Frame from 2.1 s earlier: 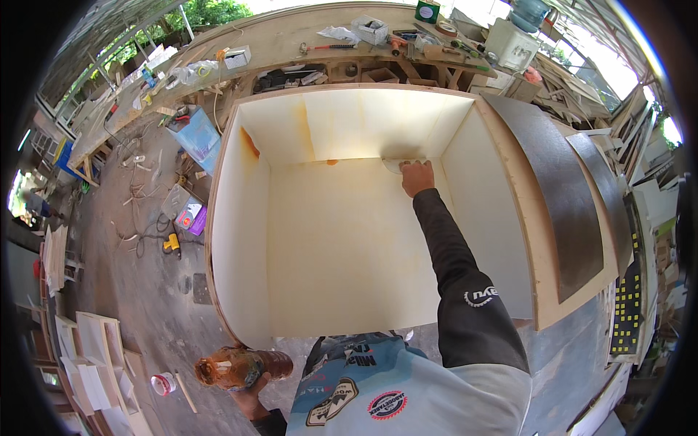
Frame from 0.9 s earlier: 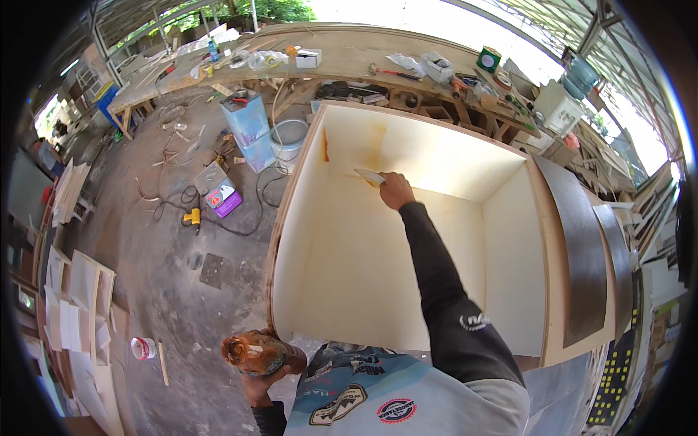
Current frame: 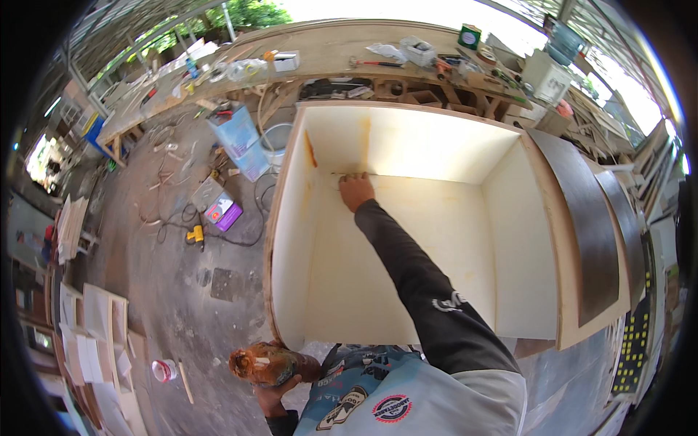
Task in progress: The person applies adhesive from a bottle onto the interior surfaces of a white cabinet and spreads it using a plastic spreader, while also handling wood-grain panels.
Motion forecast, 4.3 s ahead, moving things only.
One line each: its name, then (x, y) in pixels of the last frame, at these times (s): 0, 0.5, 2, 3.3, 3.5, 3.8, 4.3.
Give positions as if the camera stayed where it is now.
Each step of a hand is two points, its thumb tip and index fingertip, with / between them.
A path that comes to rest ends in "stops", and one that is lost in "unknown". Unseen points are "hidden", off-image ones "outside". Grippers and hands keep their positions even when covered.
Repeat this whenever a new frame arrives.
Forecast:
white plastic glue spreader: (351, 175) (313, 211) (458, 197) (450, 194) (432, 203) (402, 217) (346, 244)
left hand: (298, 380)/(265, 352) (290, 380)/(258, 351) (286, 379)/(246, 353) (297, 375)/(258, 360) (300, 373)/(263, 357) (305, 370)/(264, 350) (308, 374)/(271, 351)
right hand: (345, 186)/(346, 180) (315, 233)/(316, 225) (472, 197)/(472, 192) (452, 202)/(450, 199) (454, 181)/(455, 182) (367, 178)/(369, 182) (350, 238)/(353, 236)

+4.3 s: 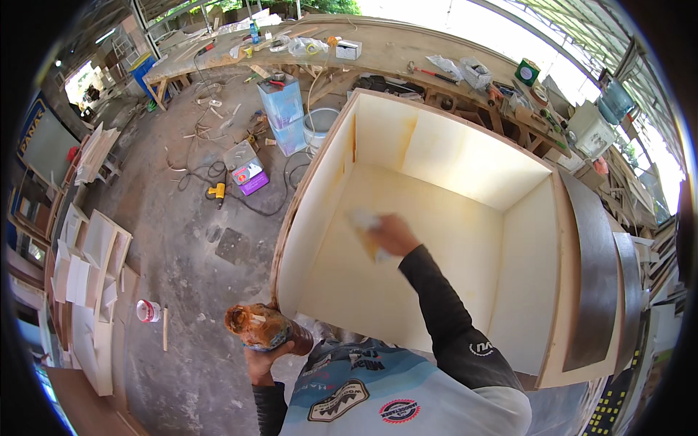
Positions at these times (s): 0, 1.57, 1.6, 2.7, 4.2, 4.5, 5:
white plastic glue spreader: (368, 233) (356, 181) (354, 181) (357, 185) (350, 187) (353, 168) (337, 233)
right hand: (373, 228)/(377, 228) (365, 168)/(365, 170) (362, 169)/(362, 170) (368, 174)/(367, 174) (360, 175)/(355, 180) (368, 171)/(363, 168) (343, 224)/(343, 226)

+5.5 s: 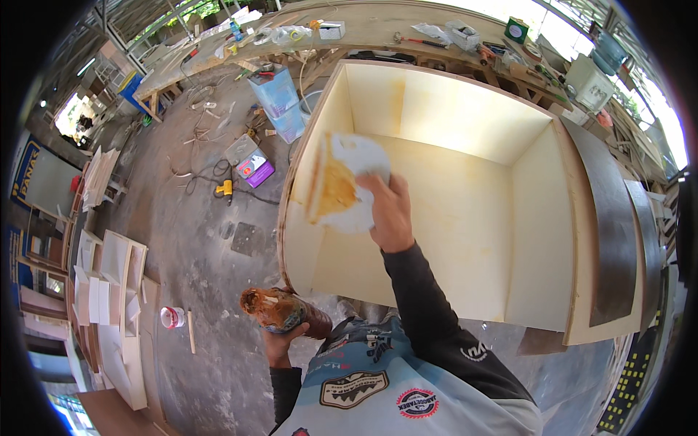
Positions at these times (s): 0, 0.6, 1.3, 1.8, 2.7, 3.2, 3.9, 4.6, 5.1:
plastic bottle of amber adhesive: (285, 312) (288, 314) (288, 356) (287, 364) (275, 393) (282, 389) (281, 391) (284, 385) (268, 365)
white plastic glue spreader: (347, 183) (333, 228) (331, 261) (303, 244) (329, 268) (348, 238) (396, 145) (359, 140) (319, 296)
left hand: (309, 327)/(283, 294) (312, 327)/(284, 294) (310, 360)/(271, 341) (306, 369)/(271, 348) (292, 396)/(256, 380) (301, 394)/(270, 374) (292, 393)/(256, 382) (296, 386)/(263, 374) (283, 369)/(244, 352)
right hand: (361, 183)/(356, 184) (341, 218)/(337, 224) (339, 254)/(335, 259) (326, 240)/(320, 246) (335, 261)/(338, 253) (352, 245)/(345, 241) (396, 156)/(395, 153) (358, 152)/(360, 153) (325, 307)/(319, 290)

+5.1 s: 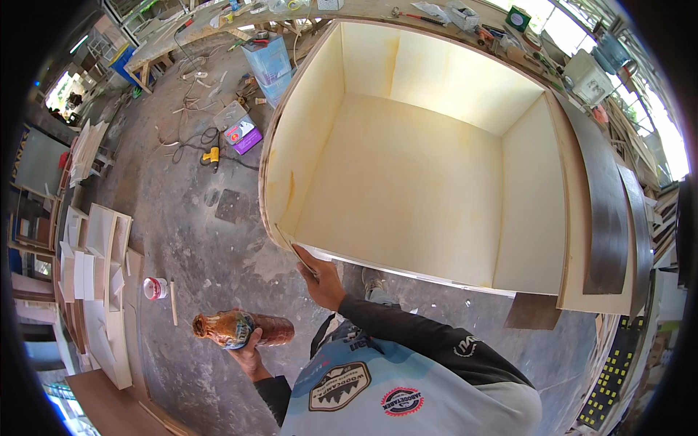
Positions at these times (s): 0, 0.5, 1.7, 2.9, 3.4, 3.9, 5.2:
plastic bottle of amber adhesive: (243, 329) (250, 357) (247, 341) (264, 373) (243, 340) (252, 352) (240, 322)
white plastic glue spreader: (297, 252) (362, 79) (328, 92) (353, 72) (303, 240) (356, 96) (301, 259)
left hand: (259, 333)/(219, 316) (261, 357)/(225, 349) (262, 341)/(225, 330) (275, 371)/(238, 370) (258, 340)/(227, 327) (266, 353)/(229, 345) (256, 326)/(224, 311)
right hand: (302, 264)/(296, 245) (364, 89)/(366, 88) (329, 107)/(328, 101) (352, 79)/(352, 72) (307, 251)/(299, 230) (355, 108)/(354, 107) (306, 267)/(292, 246)

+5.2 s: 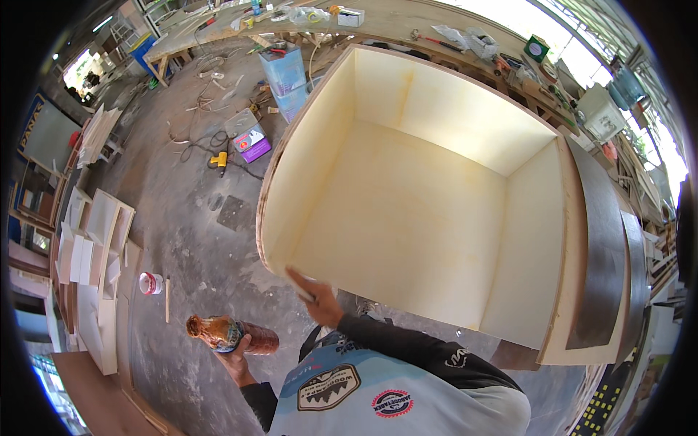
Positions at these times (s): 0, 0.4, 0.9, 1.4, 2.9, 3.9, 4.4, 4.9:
plastic bottle of amber adhesive: (232, 335) (240, 347) (243, 344) (248, 354) (226, 347) (224, 331) (247, 369) (243, 367)
white plastic glue spreader: (297, 283) (367, 120) (395, 150) (398, 113) (428, 121) (274, 314) (360, 112) (307, 273)
left hand: (247, 340)/(218, 322) (254, 350)/(219, 335) (256, 345)/(225, 331) (259, 354)/(229, 343) (236, 345)/(209, 337) (239, 333)/(212, 317) (261, 368)/(225, 359) (256, 365)/(231, 357)
right hand: (301, 292)/(289, 271) (363, 135)/(361, 133) (403, 154)/(403, 150) (388, 109)/(396, 107) (434, 116)/(433, 110) (311, 304)/(282, 285) (358, 122)/(362, 111) (327, 280)/(321, 270)

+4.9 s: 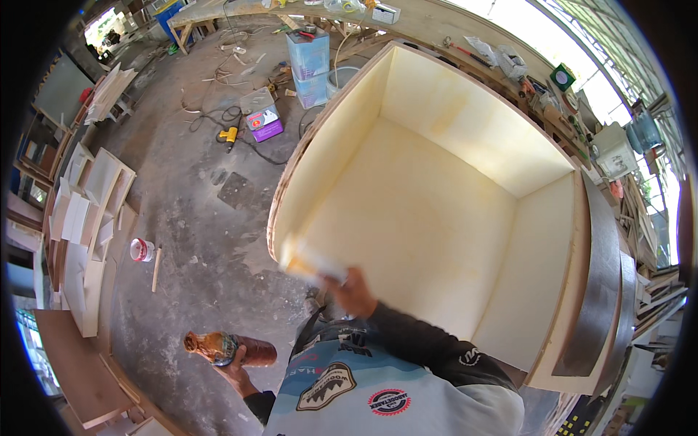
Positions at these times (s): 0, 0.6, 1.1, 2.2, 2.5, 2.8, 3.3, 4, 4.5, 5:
plastic bottle of amber adhesive: (229, 350) (222, 350) (216, 297) (394, 389) (406, 391) (396, 378) (318, 330) (379, 314) (387, 325) (376, 348)
white plastic glue spreader: (311, 265) (394, 127) (310, 299) (452, 407) (467, 417) (435, 398) (405, 349) (431, 358) (438, 366) (455, 359)
left hand: (243, 350)/(218, 338) (233, 349)/(207, 340) (228, 304)/(214, 285) (389, 407)/(402, 377) (403, 411)/(412, 380) (386, 397)/(403, 365) (306, 352)/(337, 306) (358, 331)/(407, 294) (366, 340)/(417, 305) (357, 364)/(405, 330)
right hand: (329, 276)/(324, 264) (390, 136)/(389, 135) (308, 327)/(304, 316) (449, 422)/(455, 411) (472, 431)/(481, 412) (451, 408)/(450, 391) (426, 357)/(422, 339) (448, 363)/(443, 351) (455, 368)/(449, 357) (470, 363)/(468, 352)

